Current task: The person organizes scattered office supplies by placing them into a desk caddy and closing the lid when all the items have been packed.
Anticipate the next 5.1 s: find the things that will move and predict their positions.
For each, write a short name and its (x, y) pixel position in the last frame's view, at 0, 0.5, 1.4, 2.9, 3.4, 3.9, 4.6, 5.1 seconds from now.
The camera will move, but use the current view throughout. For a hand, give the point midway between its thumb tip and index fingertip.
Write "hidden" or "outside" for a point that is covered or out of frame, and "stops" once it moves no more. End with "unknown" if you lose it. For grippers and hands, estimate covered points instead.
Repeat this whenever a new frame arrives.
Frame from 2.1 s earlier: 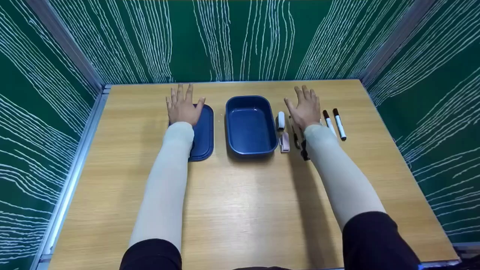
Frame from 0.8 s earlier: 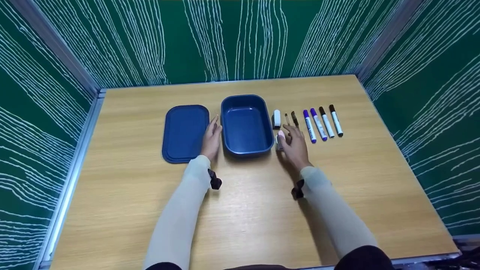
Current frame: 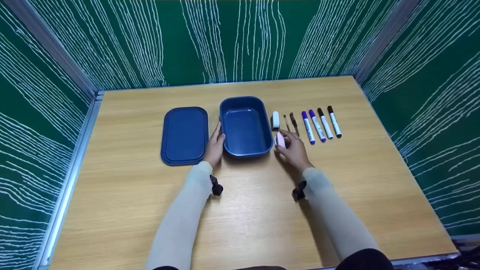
small pink stapler: (281, 140) (281, 141) (281, 136) (245, 132) (238, 136) (234, 139) stops
right hand: (288, 136) (287, 138) (290, 133) (254, 128) (245, 132) (242, 136) stops

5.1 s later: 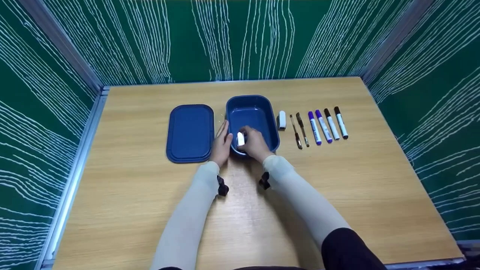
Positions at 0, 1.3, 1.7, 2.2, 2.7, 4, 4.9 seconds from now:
small pale blue stapler: (282, 120) (282, 120) (281, 119) (281, 120) (281, 120) (281, 107) (254, 108)
right hand: (248, 138) (292, 109) (289, 115) (289, 117) (290, 117) (288, 104) (260, 105)

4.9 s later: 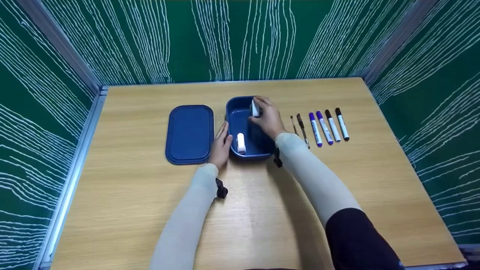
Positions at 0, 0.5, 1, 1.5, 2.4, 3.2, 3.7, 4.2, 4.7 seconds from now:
small pale blue stapler: (254, 110) (245, 114) (242, 118) (239, 120) stops
right hand: (261, 106) (252, 111) (248, 116) (246, 117) (244, 119) (257, 101) (292, 93) (311, 112) (304, 126)

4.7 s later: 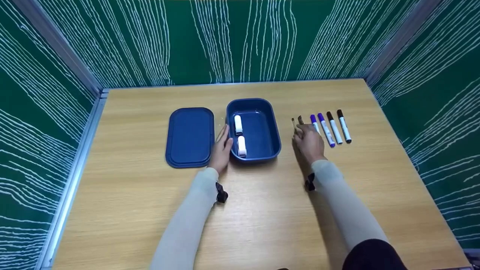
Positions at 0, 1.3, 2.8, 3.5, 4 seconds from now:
slim clear pen with black cap: (295, 133) (295, 133) (286, 124) (265, 124) (252, 130)
right hand: (305, 128) (304, 136) (293, 119) (273, 118) (261, 125)

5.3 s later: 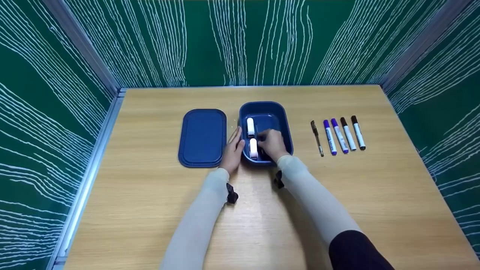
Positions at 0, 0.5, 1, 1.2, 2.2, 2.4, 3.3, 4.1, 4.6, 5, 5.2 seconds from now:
dark pen with black cap: (317, 138) (317, 138) (317, 138) (317, 138) (317, 134) (317, 134) (316, 135) (315, 136) (311, 133) (305, 129) (301, 127)
right hand: (267, 136) (266, 136) (267, 133) (276, 123) (325, 133) (326, 134) (324, 135) (324, 135) (317, 129) (311, 124) (307, 123)

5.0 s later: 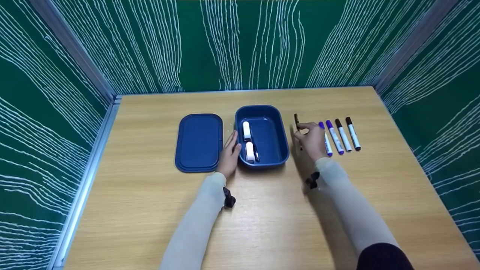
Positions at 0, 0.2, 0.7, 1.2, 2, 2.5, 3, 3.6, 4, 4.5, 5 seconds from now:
dark pen with black cap: (299, 132) (295, 130) (285, 129) (272, 130) (262, 136) (260, 141) stops
right hand: (306, 127) (302, 125) (292, 124) (280, 125) (271, 131) (270, 134) (270, 136) (269, 136) (266, 135) (276, 122) (319, 115)

